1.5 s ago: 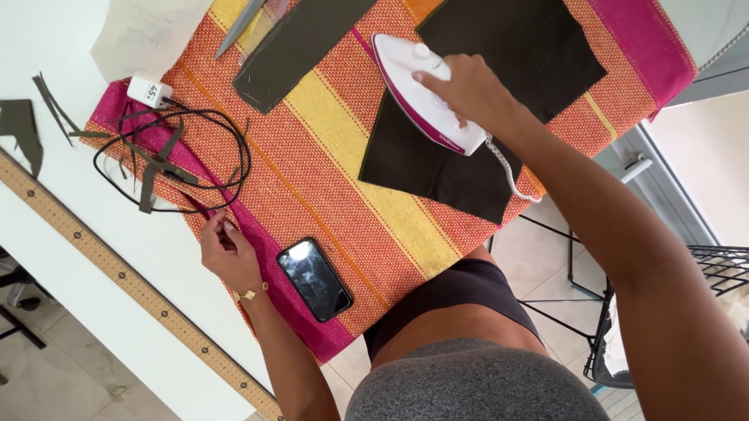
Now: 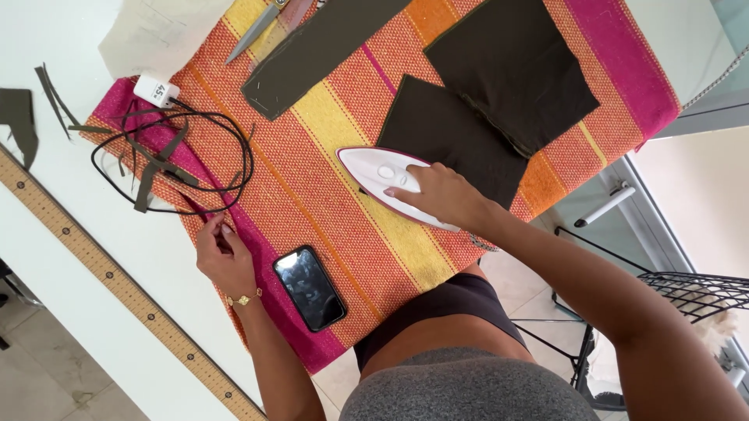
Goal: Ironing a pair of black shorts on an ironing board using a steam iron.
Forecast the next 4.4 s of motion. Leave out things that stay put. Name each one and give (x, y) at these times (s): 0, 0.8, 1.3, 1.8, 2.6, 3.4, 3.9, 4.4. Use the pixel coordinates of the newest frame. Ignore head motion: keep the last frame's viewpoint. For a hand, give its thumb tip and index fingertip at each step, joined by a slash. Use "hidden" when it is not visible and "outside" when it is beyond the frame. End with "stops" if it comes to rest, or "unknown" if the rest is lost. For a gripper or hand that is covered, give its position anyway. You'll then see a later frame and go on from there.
white and magenta steam iron: (404, 188) (432, 116) (430, 113) (418, 152) (397, 186) (419, 114) (419, 116) (394, 188)
right hand: (388, 191)/(408, 179) (423, 103)/(444, 115) (419, 95)/(451, 115) (416, 148)/(433, 153) (390, 192)/(409, 183) (408, 98)/(432, 113) (407, 107)/(434, 119) (384, 194)/(404, 181)

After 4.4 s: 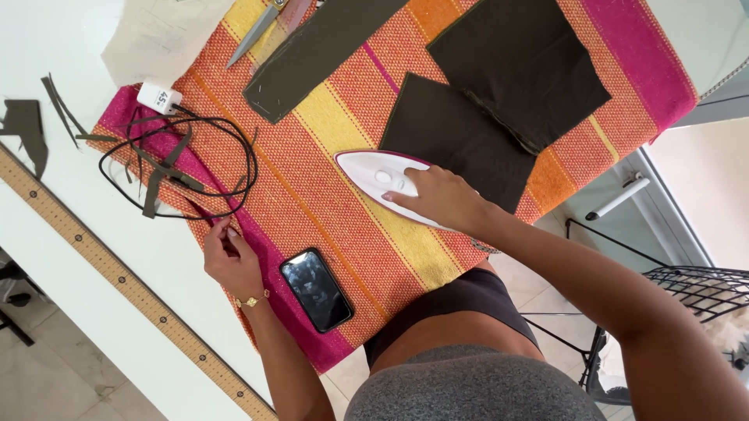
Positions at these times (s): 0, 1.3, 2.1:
white and magenta steam iron: (398, 188) (682, 98) (683, 198)
left hand: (228, 230)/(228, 219) (313, 234)/(305, 220) (466, 212)/(474, 194)
right hand: (387, 195)/(408, 181) (693, 103)/(699, 122) (699, 203)/(693, 201)

